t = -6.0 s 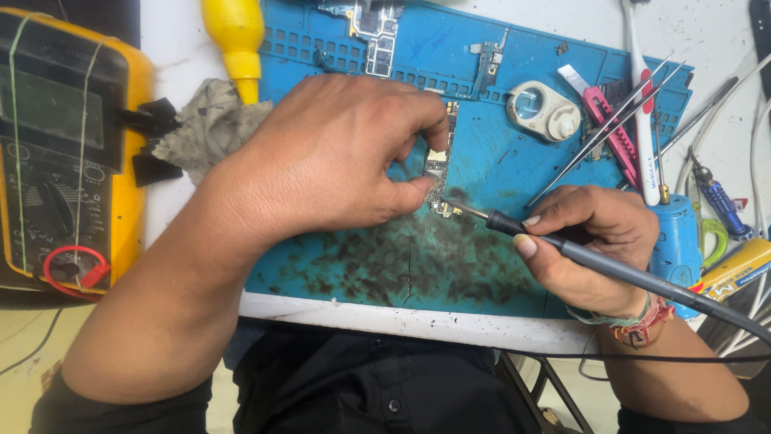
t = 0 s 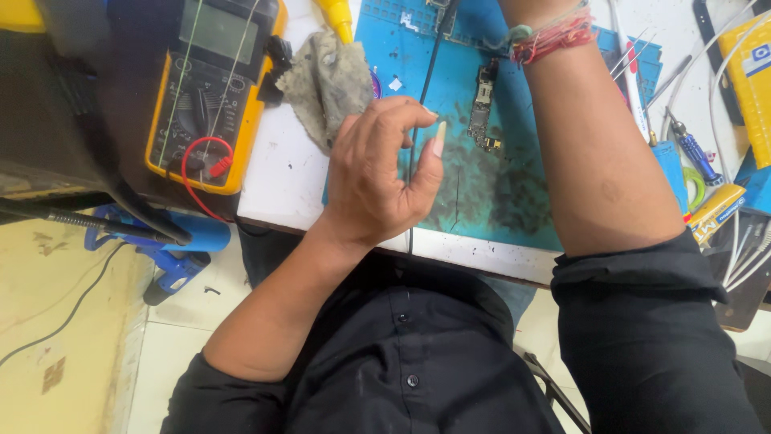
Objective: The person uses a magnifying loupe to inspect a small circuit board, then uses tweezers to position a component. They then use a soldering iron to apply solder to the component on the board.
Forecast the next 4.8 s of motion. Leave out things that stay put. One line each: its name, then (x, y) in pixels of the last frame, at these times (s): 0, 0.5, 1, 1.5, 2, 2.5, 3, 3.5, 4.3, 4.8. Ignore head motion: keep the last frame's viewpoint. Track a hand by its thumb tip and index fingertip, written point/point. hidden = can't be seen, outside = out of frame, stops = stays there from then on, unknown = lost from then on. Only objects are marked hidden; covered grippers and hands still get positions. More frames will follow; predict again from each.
grey soldering iron: hidden hidden hidden (625, 139) (607, 144) (587, 165) (567, 171) (563, 171) stops
small phone circuit board: (482, 106) (482, 106) (482, 106) (472, 91) (458, 84) (460, 77) stops
left hand: (435, 144)/(428, 118) (412, 152)/(420, 118) (414, 155)/(426, 126) (466, 90)/(468, 56) (457, 95)/(455, 59) (444, 101)/(455, 59) (440, 110)/(453, 61) stops

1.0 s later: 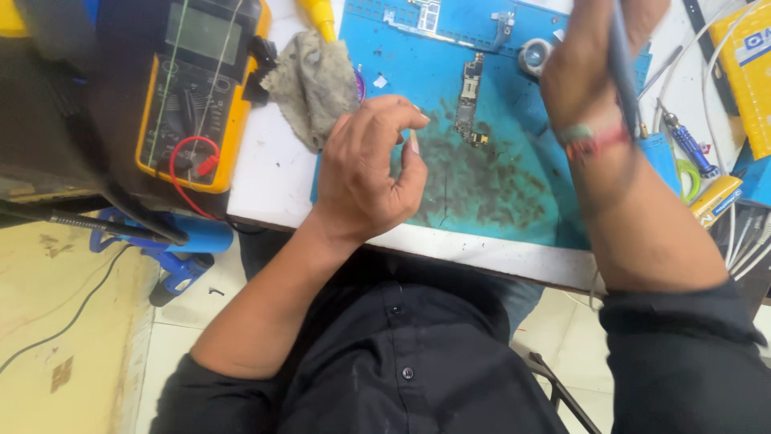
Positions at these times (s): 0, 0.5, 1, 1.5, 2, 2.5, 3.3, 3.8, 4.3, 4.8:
grey soldering iron: hidden (623, 128) (605, 134) (584, 155) (564, 161) (560, 162) stops
small phone circuit board: (469, 99) (467, 82) (452, 75) (454, 68) stops
left hand: (408, 147)/(419, 118) (462, 81)/(464, 47) (453, 87)/(451, 50) (440, 93)/(451, 51) (436, 102)/(449, 52) stops

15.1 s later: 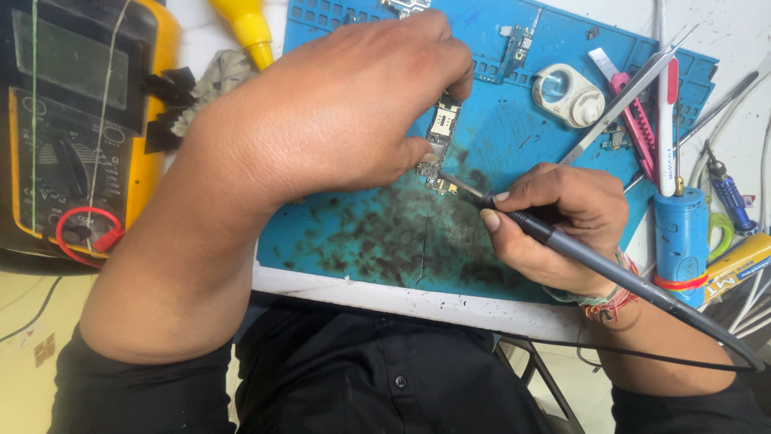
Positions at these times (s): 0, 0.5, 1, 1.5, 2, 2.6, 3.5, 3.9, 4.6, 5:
grey soldering iron: (569, 245) (568, 247) (567, 247) (566, 247) (569, 247) (635, 232) (647, 213) (648, 213) (649, 222) (644, 235)
small phone circuit board: (440, 136) (440, 137) (440, 137) (439, 137) (439, 136) (446, 129) (451, 171) (436, 156) stops
left hand: (421, 149)/(441, 97) (420, 150)/(442, 95) (419, 149)/(442, 95) (419, 148)/(441, 94) (417, 145)/(441, 93) (448, 141)/(407, 90) (435, 159)/(443, 108) unknown
right hand: (492, 211)/(510, 206) (491, 212)/(507, 205) (490, 212)/(506, 205) (490, 211)/(506, 203) (493, 211)/(510, 205) (581, 180)/(596, 177) (585, 133)/(599, 133) (583, 138)/(600, 134) (585, 149)/(606, 146) (580, 167)/(599, 162)

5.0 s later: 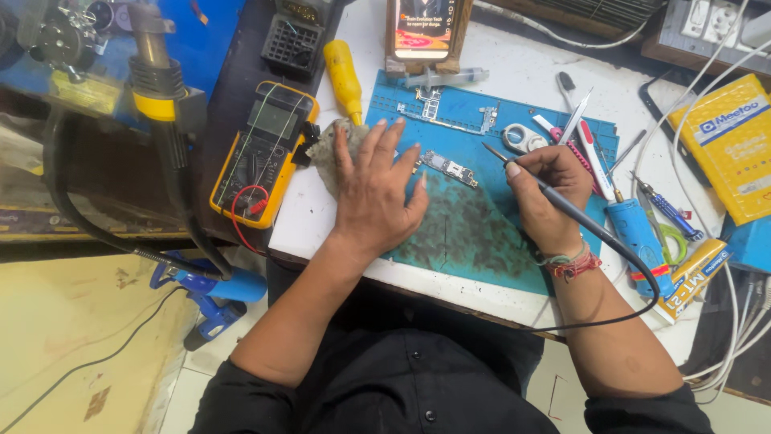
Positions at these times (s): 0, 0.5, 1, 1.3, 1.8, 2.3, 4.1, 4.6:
grey soldering iron: (558, 200) (545, 197) (528, 202) (501, 213) (494, 209) (490, 208) (509, 213) (508, 217)
left hand: (423, 182)/(414, 147) (417, 184)/(416, 149) (407, 188)/(405, 153) (404, 194)/(399, 159) (404, 187)/(403, 168) (402, 188)/(402, 170) (419, 120)/(391, 78) (437, 239)/(406, 168)
right hand: (513, 168)/(521, 164) (507, 170)/(517, 164) (491, 181)/(500, 174) (456, 199)/(463, 190) (450, 196)/(456, 187) (445, 196)/(452, 186) (473, 181)/(478, 157) (467, 191)/(473, 177)

